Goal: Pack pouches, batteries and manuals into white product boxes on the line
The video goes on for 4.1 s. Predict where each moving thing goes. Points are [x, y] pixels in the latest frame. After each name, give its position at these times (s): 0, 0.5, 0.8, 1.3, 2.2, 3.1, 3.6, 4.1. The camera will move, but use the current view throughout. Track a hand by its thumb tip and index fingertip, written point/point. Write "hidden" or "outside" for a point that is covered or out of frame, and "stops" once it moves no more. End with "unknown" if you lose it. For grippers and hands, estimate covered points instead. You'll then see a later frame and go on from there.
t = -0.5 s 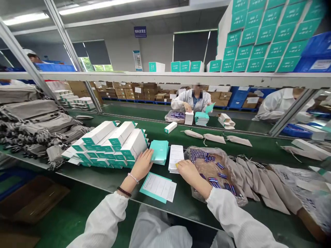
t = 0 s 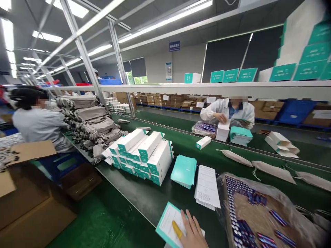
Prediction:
teal manual with white leaflet: [175, 226] [201, 231] [231, 216] [240, 220] [218, 205] [201, 195] [200, 172] [246, 205]
grey drawstring pouch: [274, 172] [274, 172] [274, 172] [274, 172] [274, 172] outside outside [301, 146]
right hand: [174, 240]/[170, 221] [207, 224]/[205, 203] [240, 205]/[246, 188] [248, 198]/[242, 188] [267, 196]/[263, 194] [326, 195]/outside [328, 171]/outside [290, 167]/[267, 163]

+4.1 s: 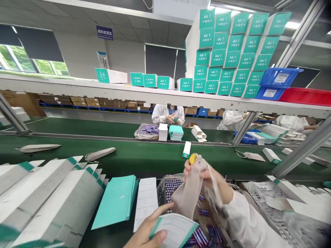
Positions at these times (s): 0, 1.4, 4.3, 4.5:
teal manual with white leaflet: [175, 229] outside [193, 214] [197, 199]
grey drawstring pouch: [190, 189] [158, 241] [198, 227] [194, 225]
left hand: [171, 232]/[176, 216] outside/[179, 247] unknown
right hand: [199, 171]/[189, 166] [166, 236]/[163, 222] [191, 208]/[189, 201] [200, 196]/[194, 188]

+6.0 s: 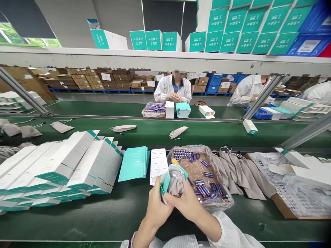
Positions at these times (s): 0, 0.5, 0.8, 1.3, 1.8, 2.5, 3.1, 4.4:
grey drawstring pouch: [176, 183] [168, 197] [163, 205] [166, 194] [167, 194] [168, 191] hidden hidden
white product box with teal ends: [167, 195] [162, 198] [163, 204] [166, 194] [167, 194] [168, 192] [167, 191] [187, 135]
blue-purple batteries: hidden hidden hidden hidden [188, 186] [169, 200] hidden hidden
left hand: [175, 193]/[170, 176] [171, 202]/[166, 182] [169, 207]/[162, 187] [175, 199]/[167, 181] [174, 199]/[167, 181] [162, 196]/[167, 182] [167, 191]/[164, 187] [136, 167]/[132, 156]
right hand: [167, 192]/[172, 165] [163, 210]/[160, 201] [178, 196]/[172, 189] [189, 186]/[189, 185] [188, 182]/[185, 180] [170, 197]/[169, 178] [169, 190]/[169, 176] [200, 133]/[204, 128]

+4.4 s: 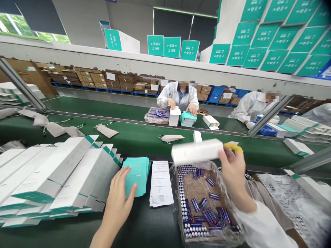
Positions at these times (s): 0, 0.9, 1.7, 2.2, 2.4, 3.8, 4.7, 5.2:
white product box with teal ends: [198, 152] outside stops
teal user manual: [136, 175] [122, 185] outside outside [148, 241] [160, 200] [186, 245] [165, 222]
white instruction leaflet: [161, 183] [161, 183] [160, 188] [190, 182] [187, 246] [161, 202] outside [164, 226]
grey drawstring pouch: [172, 138] [172, 138] [172, 138] [172, 138] [172, 138] [193, 142] [216, 220] [204, 195]
left hand: [136, 185]/[133, 171] [121, 181]/[121, 178] outside/[146, 236] outside [140, 226]/[146, 223] [156, 194]/[157, 189] [176, 247]/[181, 226] [163, 218]/[168, 202]
right hand: [212, 151]/[216, 145] [161, 213]/[160, 198] [165, 206]/[166, 211] [204, 194]/[203, 191] outside [199, 148]/[194, 140] [213, 227]/[199, 198] [205, 190]/[198, 187]

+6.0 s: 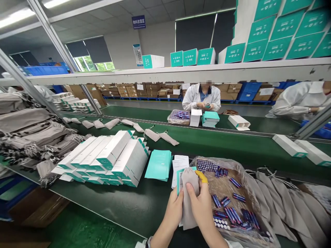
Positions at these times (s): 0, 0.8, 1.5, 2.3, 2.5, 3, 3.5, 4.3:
teal user manual: [182, 180] [190, 182] [200, 191] [227, 169] [220, 167] [207, 173] [182, 190] hidden
white instruction leaflet: [182, 189] [185, 202] [188, 215] hidden hidden hidden hidden hidden
grey drawstring pouch: [190, 196] [190, 191] [209, 196] [229, 180] [222, 177] [215, 181] [191, 190] hidden
white product box with teal ends: [114, 149] [114, 149] [114, 147] [182, 198] [188, 198] [189, 192] [183, 200] [176, 200]
left hand: [184, 186]/[187, 182] [197, 210]/[183, 179] [127, 146]/[117, 136] [180, 208]/[191, 183] [183, 208]/[193, 182] [191, 198]/[187, 180] [191, 196]/[184, 183] [184, 208]/[179, 186]
right hand: [190, 182]/[195, 173] [190, 185]/[191, 180] [197, 183]/[200, 176] [220, 166]/[230, 161] [214, 165]/[224, 161] [202, 176]/[206, 169] [187, 195]/[194, 172] [170, 217]/[172, 202]

